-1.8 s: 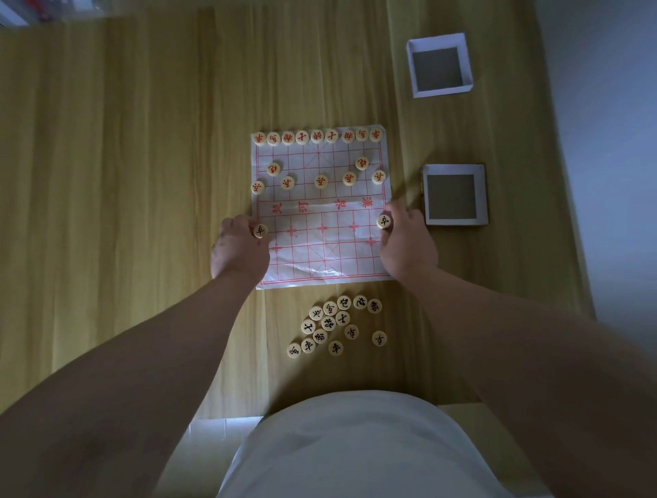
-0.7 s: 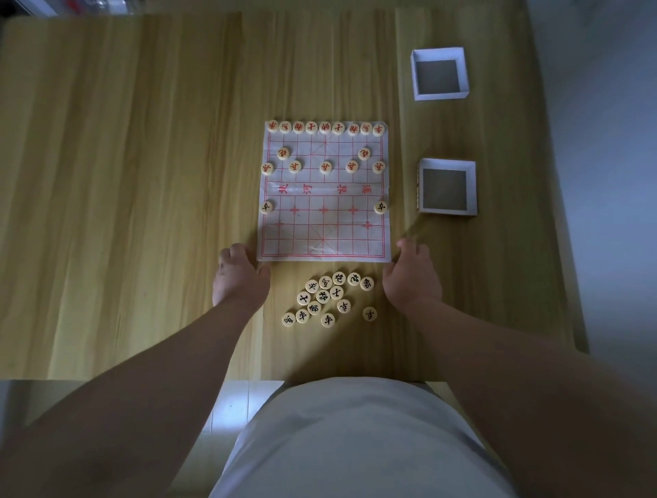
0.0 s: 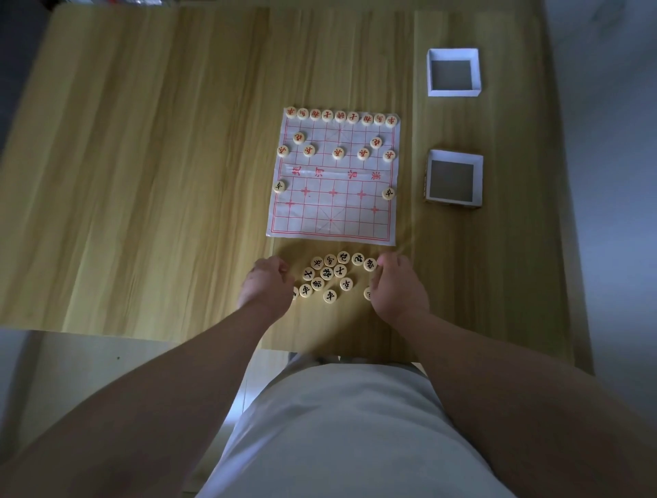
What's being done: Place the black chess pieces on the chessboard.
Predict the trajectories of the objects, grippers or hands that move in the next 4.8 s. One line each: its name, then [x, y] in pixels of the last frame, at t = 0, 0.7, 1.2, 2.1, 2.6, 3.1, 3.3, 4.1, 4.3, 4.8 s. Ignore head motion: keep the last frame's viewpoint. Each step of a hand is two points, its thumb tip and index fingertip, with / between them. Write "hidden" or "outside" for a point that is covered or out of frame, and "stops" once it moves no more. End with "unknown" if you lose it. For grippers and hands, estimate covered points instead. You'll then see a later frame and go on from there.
black soldier chess piece: [317, 263] [306, 264] [282, 264] [303, 194] [304, 189] stops
black soldier chess piece: [346, 283] [347, 284] [352, 283] [370, 208] [363, 196] stops
black soldier chess piece: [369, 294] [369, 294] [369, 294] [369, 294] [369, 294] [369, 294] [369, 294] [369, 294] [371, 294] [369, 266]
left hand: [289, 275]/[287, 268] [303, 254]/[295, 256] [282, 271]/[277, 253] [307, 192]/[301, 188] [308, 185]/[299, 185] [307, 193]/[295, 182] [309, 212]/[301, 203] [280, 274]/[283, 275] [279, 284]/[282, 283] [288, 294]/[282, 282]
right hand: [377, 273]/[380, 264] [345, 283]/[354, 272] [345, 283]/[360, 274] [370, 211]/[370, 199] [367, 197]/[365, 183] [367, 207]/[364, 188] [371, 223]/[368, 206] [397, 292]/[390, 273] [372, 298]/[378, 283] [372, 268]/[372, 263]

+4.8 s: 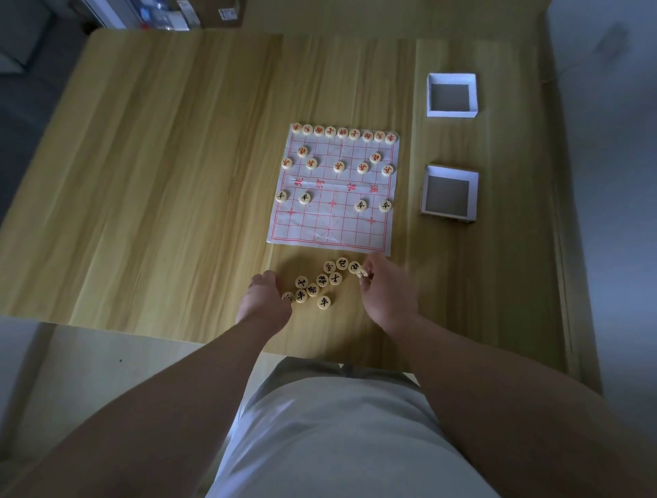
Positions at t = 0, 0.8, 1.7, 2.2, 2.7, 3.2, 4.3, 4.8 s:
black soldier chess piece: [362, 273] [351, 210] [333, 201] stops
black general chess piece: [322, 280] [322, 280] [322, 280] [322, 280] [322, 278] [331, 235] [328, 240] [328, 240]
black advisor chess piece: [302, 282] [295, 275] [298, 271] hidden hidden hidden [289, 277] [303, 283]
black elephant chess piece: [313, 290] [313, 290] [313, 290] [310, 282] [304, 277] [304, 273] stops
black elephant chess piece: [366, 272] [366, 272] [366, 272] hidden hidden hidden [366, 273] [344, 288]
black horse chess piece: [287, 298] [287, 298] [287, 298] [287, 298] [287, 298] [287, 298] [287, 298] [304, 298]
black chariot chess piece: [301, 296] [301, 296] [301, 296] [301, 296] [301, 296] [301, 296] [301, 296] [315, 290]
left hand: [284, 298]/[278, 285] [293, 270]/[289, 268] [311, 275]/[304, 265] [317, 282]/[309, 275] [305, 277]/[303, 268] [302, 274]/[304, 265] [267, 286]/[278, 269] [286, 297]/[296, 280]
right hand: [365, 275]/[365, 270] [362, 208]/[351, 202] [344, 196]/[340, 194] [350, 263]/[346, 253] [324, 282]/[326, 269] [342, 242]/[331, 228] [376, 279]/[367, 257] [363, 292]/[355, 270]

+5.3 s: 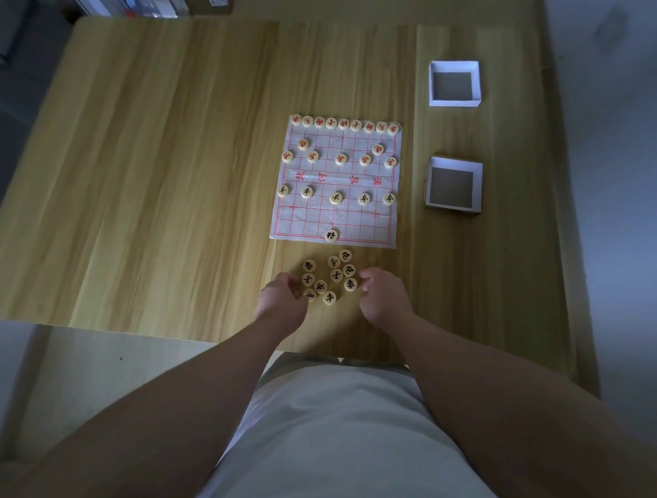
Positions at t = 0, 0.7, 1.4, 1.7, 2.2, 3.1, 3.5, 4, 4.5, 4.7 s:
black cannon chess piece: [345, 256] [345, 256] [346, 253] [311, 219] [293, 206] stops
black cannon chess piece: [349, 270] [348, 268] [366, 258] [381, 228] [378, 213] stops
black advisor chess piece: [308, 279] [308, 279] [308, 279] [308, 279] [308, 279] [308, 279] [308, 278] [291, 274] [294, 252] [305, 237]
black advisor chess piece: [337, 275] [337, 275] [337, 275] [337, 275] [337, 275] [337, 275] [337, 275] [348, 272] [352, 255] [351, 242]
left hand: [302, 294]/[297, 281] [325, 262]/[337, 247] [348, 254]/[346, 245] [314, 220]/[312, 216] [295, 204]/[291, 200] [296, 232]/[290, 226] [301, 268]/[293, 270] [287, 268]/[281, 269] [295, 252]/[290, 248] [306, 233]/[303, 228]
right hand: [371, 293]/[363, 271] [352, 259]/[359, 262] [366, 258]/[371, 250] [385, 232]/[383, 221] [382, 219]/[383, 205] [375, 248]/[372, 235] [358, 276]/[356, 270] [348, 267]/[357, 263] [351, 254]/[357, 248] [350, 241]/[357, 237]

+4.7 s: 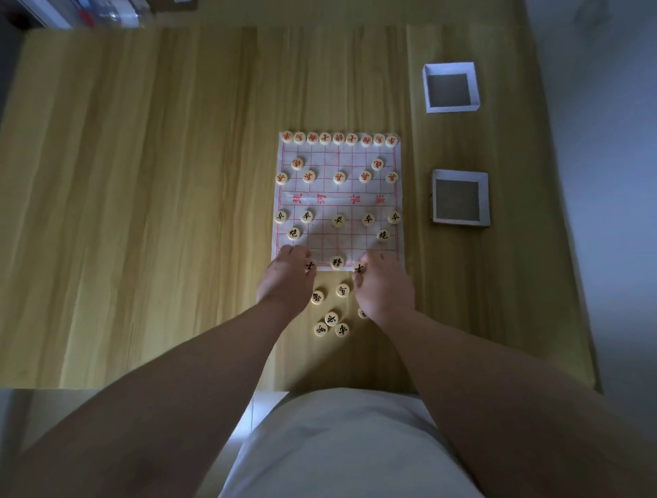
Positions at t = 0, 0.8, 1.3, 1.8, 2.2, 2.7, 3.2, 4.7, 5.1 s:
black elephant chess piece: [317, 297] [317, 297] [315, 298] [312, 298] [302, 268] [304, 257] stops
black elephant chess piece: [362, 312] [362, 312] [366, 309] [367, 305] [371, 271] [365, 264] stops
black horse chess piece: [320, 329] [320, 329] [320, 329] [320, 329] [320, 329] [320, 329] [320, 329] [306, 313] [304, 310]
black horse chess piece: [343, 290] [343, 290] [343, 290] [343, 290] [343, 290] [343, 290] [343, 288] [366, 306] [367, 304]
left hand: [312, 264]/[308, 258] [312, 267]/[310, 260] [318, 300]/[310, 291] [314, 299]/[307, 292] [299, 270]/[297, 266] [304, 257]/[302, 249] [318, 283]/[311, 276] [317, 314]/[306, 305] [312, 313]/[301, 295]
right hand: [359, 269]/[365, 262] [370, 269]/[369, 261] [359, 311]/[371, 299] [367, 309]/[372, 298] [370, 272]/[376, 264] [363, 264]/[372, 252] [349, 291]/[342, 273] [368, 311]/[371, 297] [366, 308]/[369, 292]

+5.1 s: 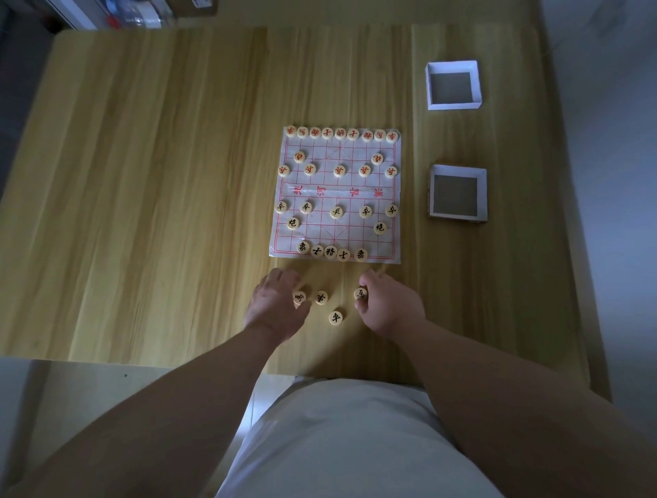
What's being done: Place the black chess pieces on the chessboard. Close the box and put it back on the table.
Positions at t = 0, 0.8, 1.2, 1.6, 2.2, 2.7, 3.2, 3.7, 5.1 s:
black horse chess piece: [299, 298] [290, 248] [292, 248] [294, 251] stops
black horse chess piece: [360, 294] [383, 257] [374, 255] stops
black chariot chess piece: [321, 298] [321, 298] [321, 298] [321, 298] [318, 296] [304, 296] [276, 254] [280, 252] hidden
black chariot chess piece: [336, 317] [336, 317] [336, 317] [336, 317] [336, 314] [351, 304] [396, 265] [395, 256] [407, 245]
printed cardboard box lid: [458, 193] [458, 193] [458, 193] [458, 193] [458, 193] [458, 193] [458, 193] [458, 193] [471, 39]
left hand: [306, 301]/[297, 283] [286, 256]/[293, 232] [302, 253]/[300, 236] [300, 255]/[302, 243] [322, 297]/[321, 288] [312, 298]/[299, 283] [274, 258]/[275, 246] [273, 265]/[276, 239] [453, 54]/[453, 40]
right hand: [359, 297]/[363, 282] [385, 261]/[387, 247] [373, 258]/[375, 244] [368, 267]/[365, 252] [331, 314]/[338, 299] [350, 306]/[353, 290] [398, 269]/[400, 257] [398, 261]/[399, 245] [495, 62]/[497, 38]

